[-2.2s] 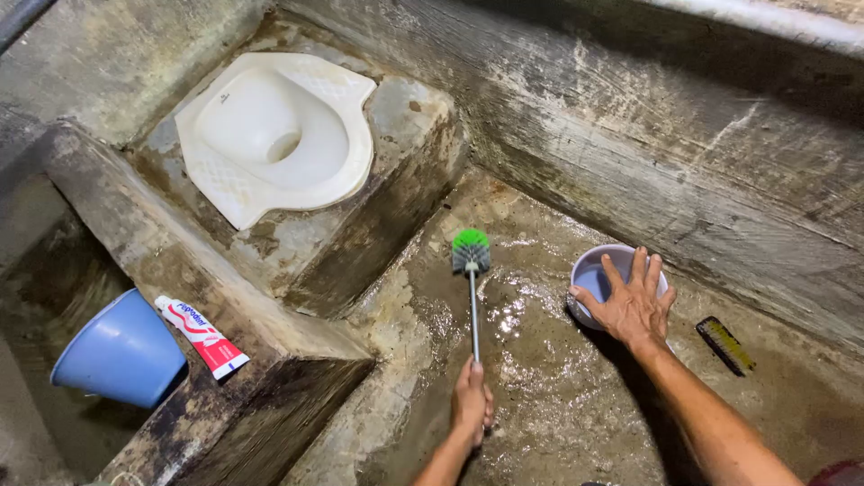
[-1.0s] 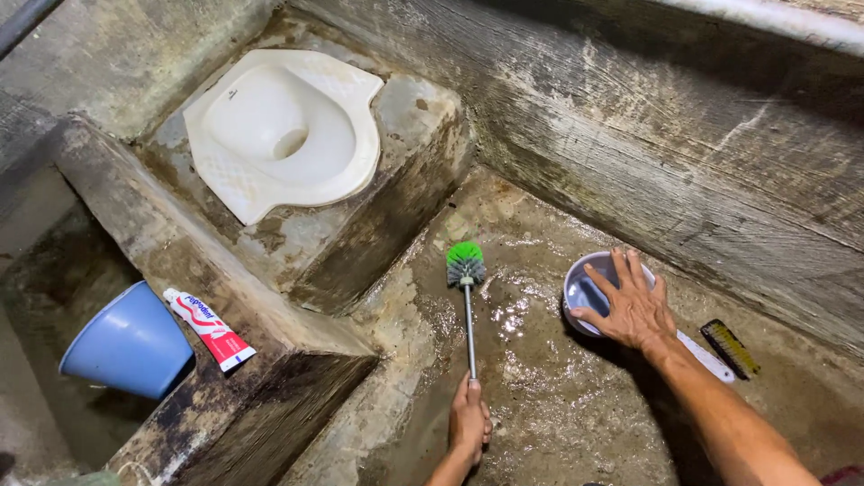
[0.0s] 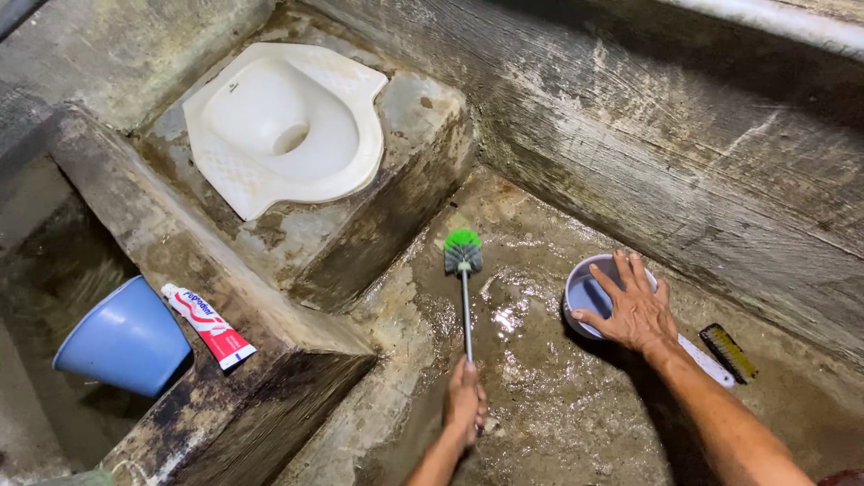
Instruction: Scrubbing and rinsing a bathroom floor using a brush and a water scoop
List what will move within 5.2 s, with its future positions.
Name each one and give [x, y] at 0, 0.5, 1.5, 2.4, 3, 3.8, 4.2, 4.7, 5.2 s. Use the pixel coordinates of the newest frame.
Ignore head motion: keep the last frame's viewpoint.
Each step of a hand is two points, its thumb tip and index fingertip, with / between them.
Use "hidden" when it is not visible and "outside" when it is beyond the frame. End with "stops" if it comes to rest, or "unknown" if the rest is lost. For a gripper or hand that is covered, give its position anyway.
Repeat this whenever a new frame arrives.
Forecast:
green and grey long-handled toilet brush: [464, 270] [466, 268] [462, 256] [463, 265] [460, 259] [465, 262] [463, 254] [458, 250] [463, 258]
left hand: [469, 362]/[467, 354] [466, 365]/[465, 354] [463, 345]/[457, 334] [470, 357]/[466, 348] [460, 351]/[460, 338] [468, 357]/[464, 344] [463, 347]/[459, 335] [461, 339]/[462, 330] [465, 353]/[462, 341]

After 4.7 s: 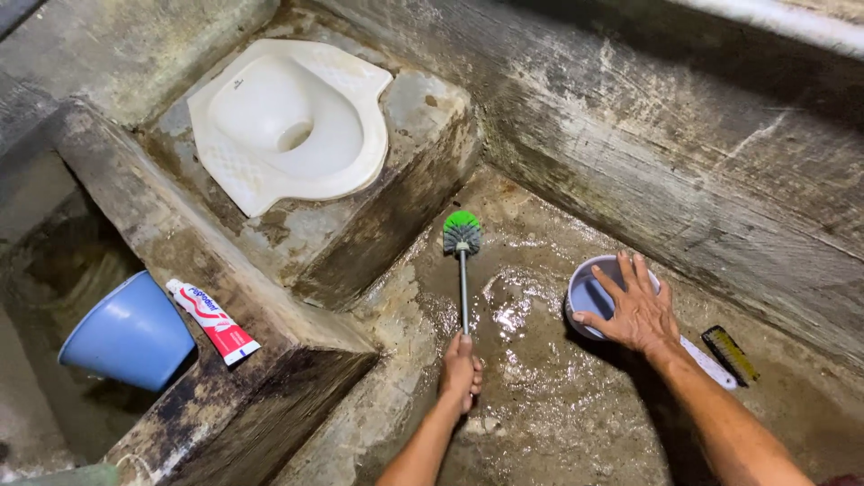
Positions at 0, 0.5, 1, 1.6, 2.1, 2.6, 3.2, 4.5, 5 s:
green and grey long-handled toilet brush: [462, 250] [467, 258] [468, 272] [466, 267] [468, 274] [467, 285] [466, 275] [448, 251] [462, 251]
left hand: [464, 338]/[464, 329] [468, 352]/[465, 340] [471, 367]/[467, 356] [471, 361]/[469, 350] [472, 368]/[470, 359] [474, 386]/[469, 374] [470, 372]/[468, 361] [453, 341]/[452, 330] [464, 342]/[463, 332]

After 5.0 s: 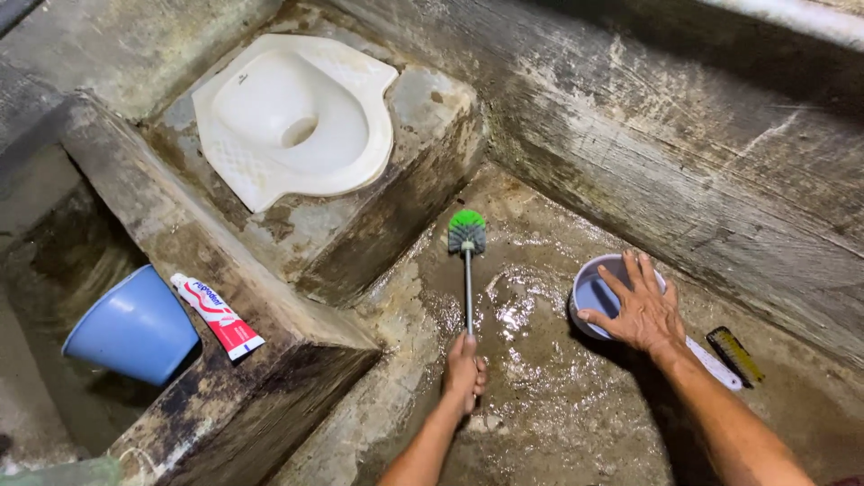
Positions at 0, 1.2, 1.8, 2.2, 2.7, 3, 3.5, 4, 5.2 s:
green and grey long-handled toilet brush: [467, 248] [470, 249] [474, 247] [482, 269] [484, 273] [481, 259] [484, 257] [490, 253] [493, 267]
left hand: [468, 339]/[466, 330] [474, 342]/[472, 329] [478, 340]/[476, 326] [484, 363]/[483, 353] [489, 371]/[482, 359] [482, 353]/[480, 342] [484, 353]/[480, 340] [486, 349]/[483, 337] [493, 362]/[490, 352]

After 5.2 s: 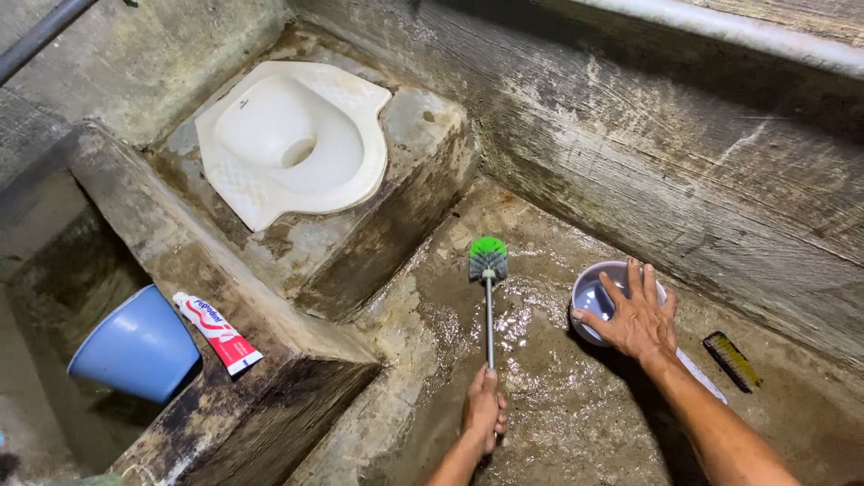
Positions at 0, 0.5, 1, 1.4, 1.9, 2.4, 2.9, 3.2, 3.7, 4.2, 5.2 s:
green and grey long-handled toilet brush: [489, 278] [489, 269] [493, 259] [503, 274] [504, 280] [506, 292] [510, 295] [503, 267] [488, 265] [480, 271] [482, 288]
left hand: [491, 373]/[488, 363] [490, 362]/[487, 352] [493, 352]/[489, 342] [503, 367]/[500, 354] [506, 377]/[506, 367] [510, 393]/[508, 380] [511, 399]/[507, 386] [501, 361]/[497, 350] [487, 359]/[485, 348] [479, 367]/[475, 356] [485, 383]/[483, 372]

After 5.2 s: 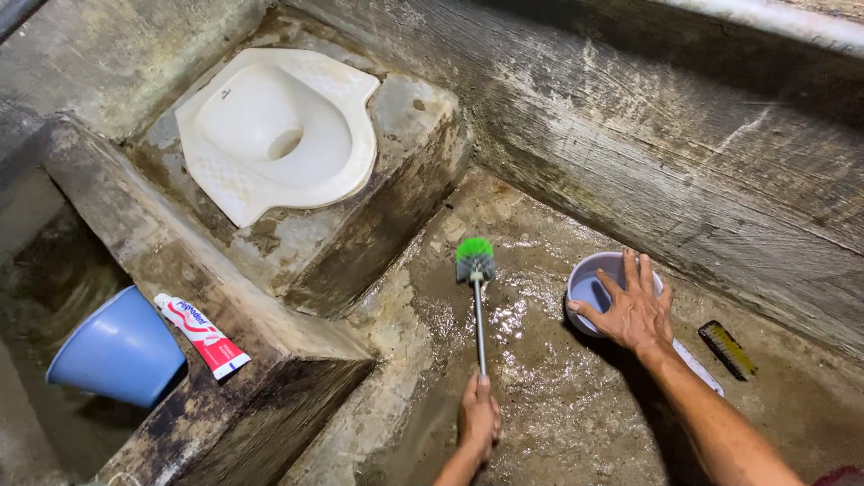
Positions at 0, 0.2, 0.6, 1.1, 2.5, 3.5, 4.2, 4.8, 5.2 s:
green and grey long-handled toilet brush: [477, 279] [469, 255] [469, 256] [469, 262] [460, 275] [454, 264] [458, 287] [459, 287] [451, 282]
left hand: [481, 376]/[479, 364] [472, 350]/[469, 338] [471, 350]/[467, 339] [471, 357]/[468, 346] [466, 374]/[465, 362] [460, 359]/[456, 349] [467, 388]/[463, 374] [468, 385]/[466, 373] [460, 383]/[459, 371]

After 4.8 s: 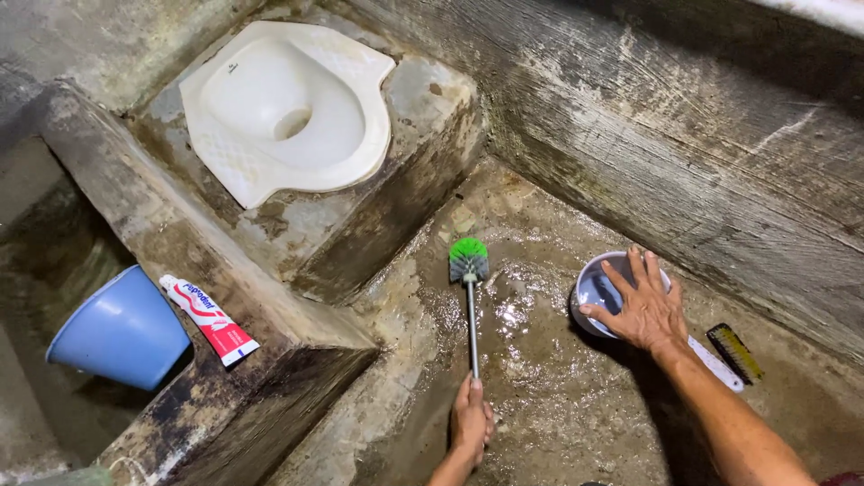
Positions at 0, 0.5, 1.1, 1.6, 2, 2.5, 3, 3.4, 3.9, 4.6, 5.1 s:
green and grey long-handled toilet brush: [470, 281] [461, 275] [468, 285] [473, 280] [471, 261] [462, 246] [467, 248] [474, 267] [479, 278] [468, 263] [465, 260]
pale lavender plastic water scoop: [621, 294] [621, 294] [621, 294] [621, 294] [621, 294] [621, 294] [621, 294] [621, 294] [631, 299] [623, 280] [609, 270]
left hand: [476, 381]/[473, 368] [468, 378]/[466, 365] [472, 389]/[469, 377] [477, 384]/[473, 370] [472, 358]/[466, 348] [465, 340]/[459, 330] [465, 342]/[461, 330] [479, 363]/[476, 351] [487, 377]/[483, 364] [472, 355]/[473, 343] [470, 356]/[466, 341]
right hand: [584, 306]/[605, 264] [585, 307]/[606, 265] [584, 306]/[605, 267] [589, 296]/[619, 254] [586, 297]/[615, 261] [588, 299]/[615, 262] [587, 298]/[614, 263] [610, 288]/[651, 250] [640, 325]/[641, 348] [608, 312]/[608, 310] [624, 300]/[611, 294]

